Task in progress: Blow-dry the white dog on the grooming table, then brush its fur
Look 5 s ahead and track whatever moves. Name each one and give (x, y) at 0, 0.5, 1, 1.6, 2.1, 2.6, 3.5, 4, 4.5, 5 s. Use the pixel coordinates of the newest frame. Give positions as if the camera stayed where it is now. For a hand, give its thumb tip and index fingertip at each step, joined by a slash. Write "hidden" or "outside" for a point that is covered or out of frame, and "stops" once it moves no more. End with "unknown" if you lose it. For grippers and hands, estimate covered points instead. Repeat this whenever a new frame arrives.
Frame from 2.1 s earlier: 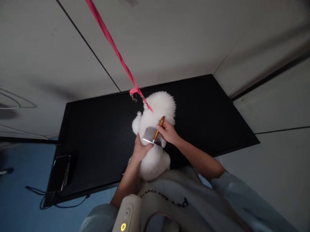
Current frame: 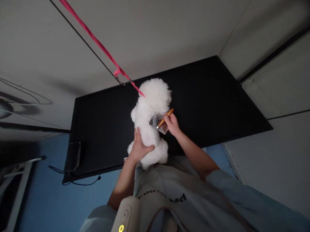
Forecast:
slicker brush with wooden handle: (161, 122) (158, 128) (147, 144) (141, 131) (144, 114) (149, 115) (157, 117) (156, 124) (157, 113) (152, 137)
fluffy white dog: (150, 124) (149, 123) (147, 124) (146, 124) (143, 125) (147, 122) stops
left hand: (153, 147)/(137, 128) (153, 152)/(138, 131) (154, 154)/(139, 137) (155, 152)/(159, 146) (150, 149)/(153, 143) (148, 120)/(148, 112) (144, 122)/(136, 115) (144, 122)/(138, 116) unknown
right hand: (160, 121)/(161, 122) (156, 128)/(158, 127) (147, 130)/(149, 129) (136, 122)/(139, 122) (141, 112)/(144, 112) unknown

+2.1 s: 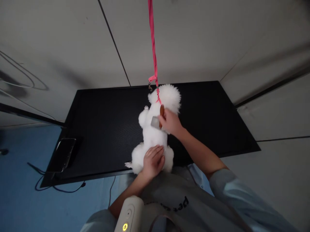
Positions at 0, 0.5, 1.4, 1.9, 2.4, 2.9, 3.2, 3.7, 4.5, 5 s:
slicker brush with wooden handle: (159, 119) (162, 121) (168, 125) (167, 131) (170, 121) (163, 144) (161, 144) (164, 143) (157, 162) (163, 140)
left hand: (161, 156)/(165, 150) (163, 126)/(161, 119) (154, 128)/(145, 119) (154, 127)/(147, 120) unknown

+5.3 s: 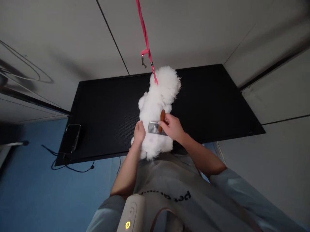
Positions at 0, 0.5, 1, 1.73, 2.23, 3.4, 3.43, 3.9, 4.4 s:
slicker brush with wooden handle: (158, 126) (154, 132) (149, 119) (153, 142) (170, 120) (166, 126) (168, 119) (167, 129) (173, 110)
right hand: (156, 128)/(160, 129) (155, 120)/(159, 121) (147, 123)/(150, 124) (153, 128)/(156, 126) (171, 122)/(171, 119) (169, 121)/(169, 120) (171, 118)/(170, 116) (169, 118)/(169, 117) (173, 110)/(171, 112)

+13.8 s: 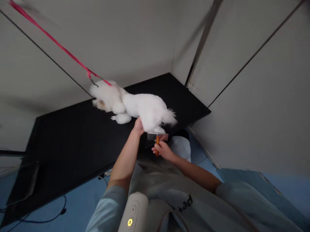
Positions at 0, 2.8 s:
slicker brush with wooden handle: (157, 140) (141, 127)
fluffy white dog: (135, 106) (117, 104)
left hand: (145, 115)/(149, 115) (129, 109)/(139, 116)
right hand: (153, 148)/(154, 150) (135, 126)/(140, 130)

